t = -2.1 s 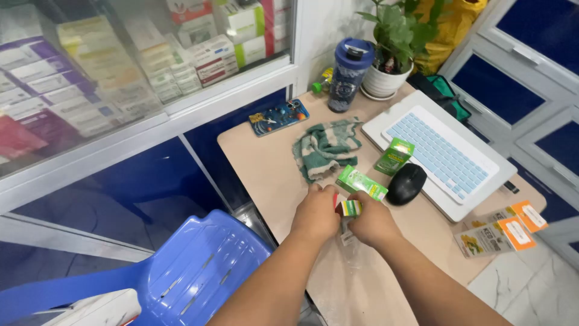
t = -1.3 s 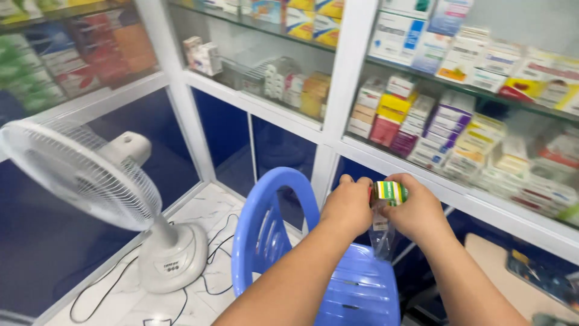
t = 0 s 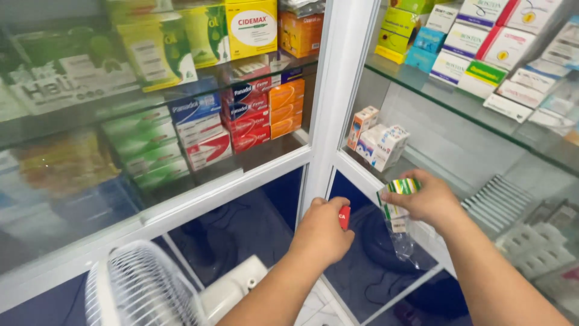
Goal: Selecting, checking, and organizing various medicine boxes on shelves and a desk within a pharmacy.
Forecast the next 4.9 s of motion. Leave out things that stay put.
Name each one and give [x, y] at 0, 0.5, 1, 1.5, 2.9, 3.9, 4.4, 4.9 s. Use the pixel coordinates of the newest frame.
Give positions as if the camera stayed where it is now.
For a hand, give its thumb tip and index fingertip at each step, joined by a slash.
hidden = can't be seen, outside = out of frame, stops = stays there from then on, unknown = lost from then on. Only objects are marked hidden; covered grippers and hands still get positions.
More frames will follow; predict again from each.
red and white Meseca box: [344, 217] [361, 162] [357, 163] [363, 163] [472, 179] [440, 185] [449, 193] [451, 191]
small green, yellow and white box: [409, 187] [397, 168] [406, 161] [406, 157] [409, 152] stops
small green, yellow and white box: [397, 188] [392, 172] [399, 167] [399, 163] hidden [402, 154] stops
small green, yellow and white box: [395, 201] [395, 185] [395, 174] [395, 169] hidden hidden hidden hidden
clear plastic wrap with barcode: [401, 235] [407, 197] [412, 190] [412, 188] [425, 181] [414, 182] stops
left hand: [347, 234]/[345, 201] [361, 180]/[363, 159] [362, 179]/[358, 160] [367, 181]/[359, 160] [408, 173]/[417, 171] [404, 172]/[413, 174] [411, 179]/[414, 174] [404, 174]/[411, 173]
right hand: [384, 197]/[400, 183] [395, 182]/[396, 164] [399, 176]/[416, 153] [391, 174]/[412, 147] [459, 189]/[494, 182] [429, 202]/[451, 190] [429, 209]/[453, 202] [435, 210]/[460, 198]

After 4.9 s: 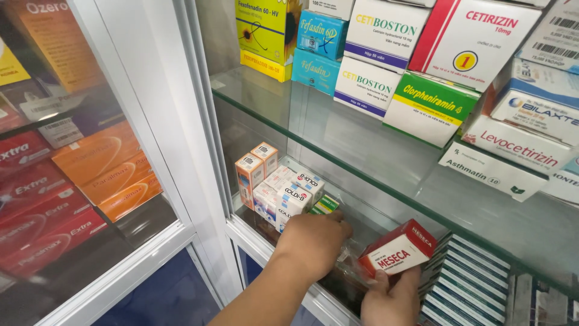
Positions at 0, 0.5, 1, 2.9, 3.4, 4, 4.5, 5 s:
red and white Meseca box: [398, 253] [395, 249] [394, 254] [418, 272] stops
small green, yellow and white box: [329, 203] [329, 202] [328, 199] hidden [347, 224] [337, 221] [343, 228] [349, 227]
small green, yellow and white box: [319, 209] [318, 210] [317, 207] hidden hidden [319, 235] [321, 241] [327, 239]
small green, yellow and white box: hidden hidden hidden hidden hidden [332, 242] [337, 247] [344, 245]
clear plastic wrap with barcode: [349, 260] [349, 262] [350, 255] [344, 258] [334, 253] [324, 247] [320, 254] [328, 252]
pack of white Coldi-B boxes: [288, 195] [288, 195] [288, 195] [288, 195] [288, 195] [275, 187] [288, 204] [295, 208]
left hand: [330, 244]/[340, 238] [331, 251]/[342, 236] [336, 239]/[341, 234] [330, 237]/[336, 222] [335, 240]/[325, 224] [298, 213]/[306, 200] [299, 209]/[313, 191] [307, 211]/[300, 192]
right hand: [381, 275]/[410, 251] [375, 270]/[409, 245] [361, 264]/[415, 254] unknown

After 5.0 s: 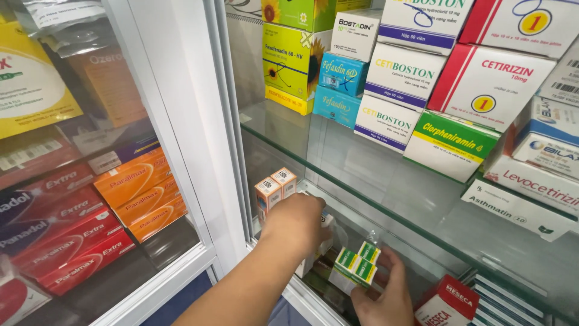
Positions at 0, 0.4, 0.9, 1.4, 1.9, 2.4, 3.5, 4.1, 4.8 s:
small green, yellow and white box: [368, 254] [368, 254] [367, 254] [367, 254] [347, 250] [342, 249] [357, 273] [359, 255] [329, 262]
small green, yellow and white box: [345, 265] [345, 265] [345, 264] [345, 264] [331, 266] [327, 266] hidden hidden hidden
small green, yellow and white box: [363, 273] [345, 259] [355, 267] [363, 274] [349, 274] [346, 274] [356, 309] [348, 322] outside
clear plastic wrap with barcode: [346, 280] [346, 280] [346, 279] [346, 279] [332, 280] [329, 278] hidden [353, 285] [308, 315]
pack of white Coldi-B boxes: [312, 233] [311, 217] [313, 218] [316, 220] [316, 219] [314, 221] [300, 234] stops
left hand: [325, 237]/[317, 217] [323, 232]/[315, 222] [321, 232]/[308, 223] [328, 230]/[311, 212] [330, 230]/[307, 212] [327, 236]/[306, 211] [341, 272]/[345, 262] [331, 292]/[330, 271] [285, 306]/[288, 294]
right hand: [354, 282]/[386, 247] [321, 263]/[360, 210] [309, 250]/[334, 214] [351, 288]/[383, 249] [339, 284]/[363, 246] [332, 280]/[371, 237] [359, 275]/[366, 260] [381, 243]/[385, 236] [330, 247]/[349, 238]

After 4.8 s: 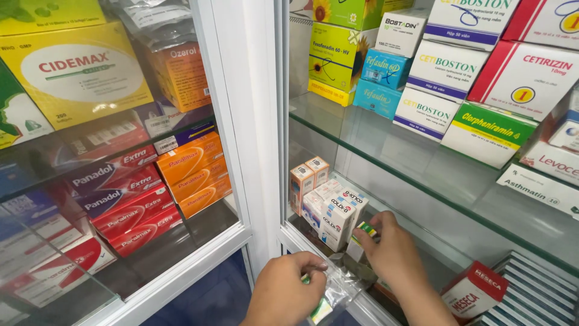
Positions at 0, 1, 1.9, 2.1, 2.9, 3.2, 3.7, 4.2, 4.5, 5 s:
small green, yellow and white box: [361, 240] [362, 245] [362, 245] [362, 245] [362, 245] [362, 245] [362, 245] [362, 245] [362, 254] [356, 243]
small green, yellow and white box: hidden [360, 276] [326, 283] [333, 297] [341, 275] [332, 269] [333, 268] [309, 278] [305, 283] [330, 260]
small green, yellow and white box: [319, 310] [369, 305] [325, 310] [326, 307] [333, 296] [325, 291] [318, 291] [305, 302] [302, 306] [329, 281]
clear plastic wrap with barcode: [339, 286] [342, 259] [303, 239] [307, 238] [325, 232] [302, 221] [294, 227] outside outside [323, 314]
left hand: [319, 277]/[321, 267] [317, 247]/[331, 244] [276, 231]/[287, 229] [318, 244]/[332, 248] [335, 243]/[318, 243] [319, 227]/[293, 241] [295, 226]/[284, 245] [287, 271]/[297, 273] [288, 274]/[299, 274] [313, 255]/[325, 260]
right hand: [359, 230]/[378, 224] [343, 302]/[360, 262] [341, 284]/[345, 260] [350, 287]/[341, 263] [357, 272]/[347, 253] [348, 270]/[343, 252] [342, 275]/[353, 263] [370, 247]/[383, 228] [351, 257]/[367, 230] [358, 251]/[376, 236]

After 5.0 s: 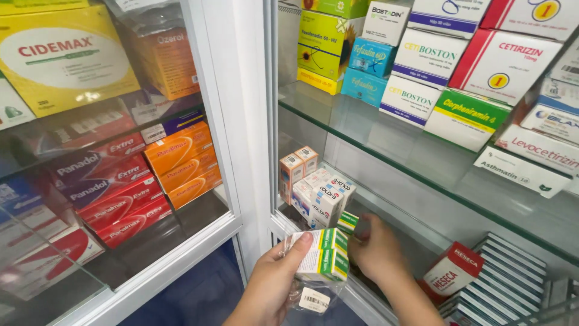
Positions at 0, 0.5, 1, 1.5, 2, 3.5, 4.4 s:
small green, yellow and white box: [346, 224] [335, 231] stops
small green, yellow and white box: [321, 242] [351, 252] [358, 254] [385, 216] [346, 216] stops
small green, yellow and white box: [320, 263] [349, 273] [354, 280] [333, 285] [341, 301] [366, 247] [369, 210]
clear plastic wrap with barcode: [315, 293] [335, 297] [327, 255] [323, 276] [320, 269] [341, 268] [332, 282]
left hand: [305, 238]/[317, 244] [344, 245]/[342, 236] [352, 251]/[341, 231] [322, 256]/[318, 243] [338, 274]/[322, 249] [341, 219]/[337, 209] [329, 255]/[323, 250]
right hand: [348, 236]/[365, 221] [374, 247]/[357, 255] [375, 261]/[374, 248] [386, 222]/[400, 203] [349, 228]/[353, 211] [395, 234]/[376, 234] [364, 219]/[378, 202]

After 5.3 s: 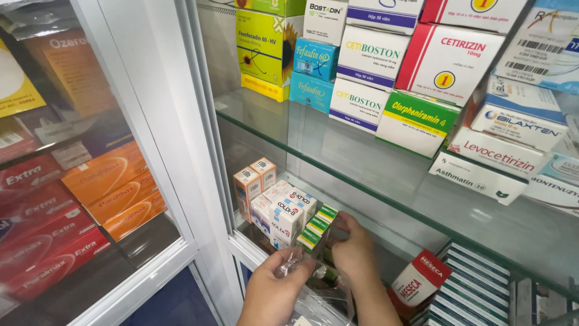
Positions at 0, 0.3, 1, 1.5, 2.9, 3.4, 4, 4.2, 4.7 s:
clear plastic wrap with barcode: [317, 295] [308, 293] outside hidden hidden hidden hidden hidden hidden
left hand: [310, 264]/[304, 254] [297, 251]/[301, 253] [303, 270]/[369, 293] unknown
right hand: [333, 241]/[341, 216] [347, 246]/[344, 236] outside unknown

